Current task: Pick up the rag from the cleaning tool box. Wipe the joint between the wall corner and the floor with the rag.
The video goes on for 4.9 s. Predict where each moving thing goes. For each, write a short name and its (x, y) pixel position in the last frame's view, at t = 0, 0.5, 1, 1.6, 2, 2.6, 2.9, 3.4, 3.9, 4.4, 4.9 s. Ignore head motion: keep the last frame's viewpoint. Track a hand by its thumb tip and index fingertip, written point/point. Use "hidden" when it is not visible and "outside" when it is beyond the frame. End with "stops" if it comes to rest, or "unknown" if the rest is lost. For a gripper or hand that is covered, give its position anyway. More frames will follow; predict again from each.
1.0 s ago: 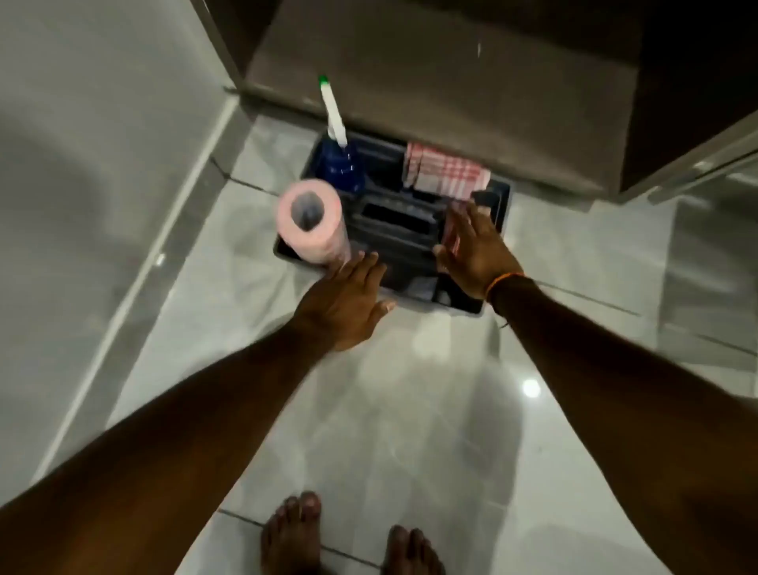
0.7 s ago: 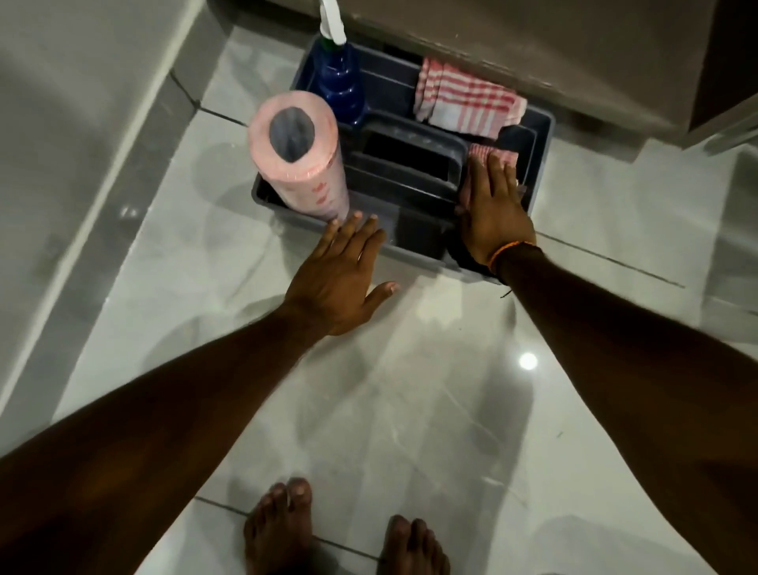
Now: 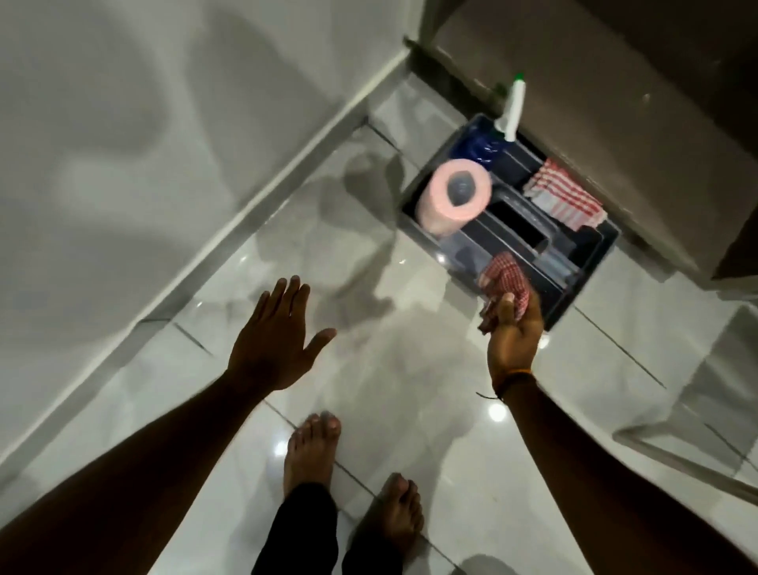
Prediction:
small red checkered rag: (503, 285) (322, 257) (390, 148) (353, 145) (261, 234) (360, 139) (273, 224) (230, 265) (211, 283) (202, 289) (258, 235)
left hand: (331, 328)/(300, 286) (236, 361)/(203, 340) (238, 372)/(207, 347) (235, 369)/(204, 341) (235, 367)/(206, 339) (234, 369)/(206, 342) stops
right hand: (504, 299)/(501, 288) (323, 281)/(317, 251) (359, 156)/(387, 137) (335, 164)/(349, 138) (255, 272)/(252, 240) (344, 153)/(359, 127) (273, 249)/(266, 223) (253, 291)/(223, 273) (240, 301)/(201, 288) (231, 296)/(188, 295) (256, 246)/(253, 243)

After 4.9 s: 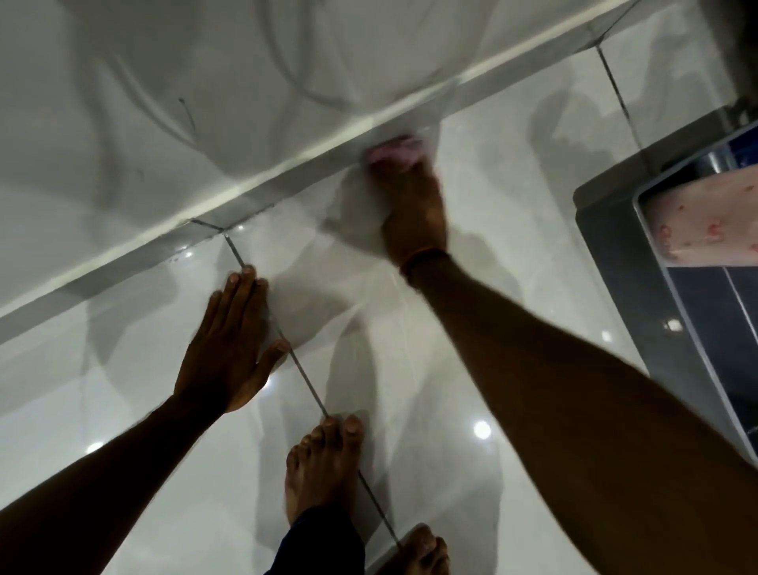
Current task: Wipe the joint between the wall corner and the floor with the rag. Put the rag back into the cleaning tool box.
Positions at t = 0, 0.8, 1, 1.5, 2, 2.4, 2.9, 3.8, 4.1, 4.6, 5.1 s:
small red checkered rag: (396, 157) (612, 95) (518, 100) (595, 68) (311, 204) (541, 91) (319, 199) (597, 65) (402, 157) (464, 283) outside
left hand: (285, 338)/(258, 283) (292, 332)/(260, 283) (295, 333)/(261, 284) (288, 332)/(259, 284) (287, 335)/(259, 282) (286, 329)/(258, 279) (286, 333)/(258, 279) (290, 335)/(259, 283) (288, 336)/(260, 285) (333, 345)/(307, 270) (721, 438)/(713, 348)
right hand: (386, 172)/(379, 166) (555, 128)/(604, 82) (498, 148)/(508, 87) (535, 111)/(589, 58) (313, 253)/(281, 205) (505, 151)/(534, 87) (323, 252)/(289, 199) (550, 101)/(584, 62) (395, 199)/(393, 151) (477, 336)/(454, 285) outside

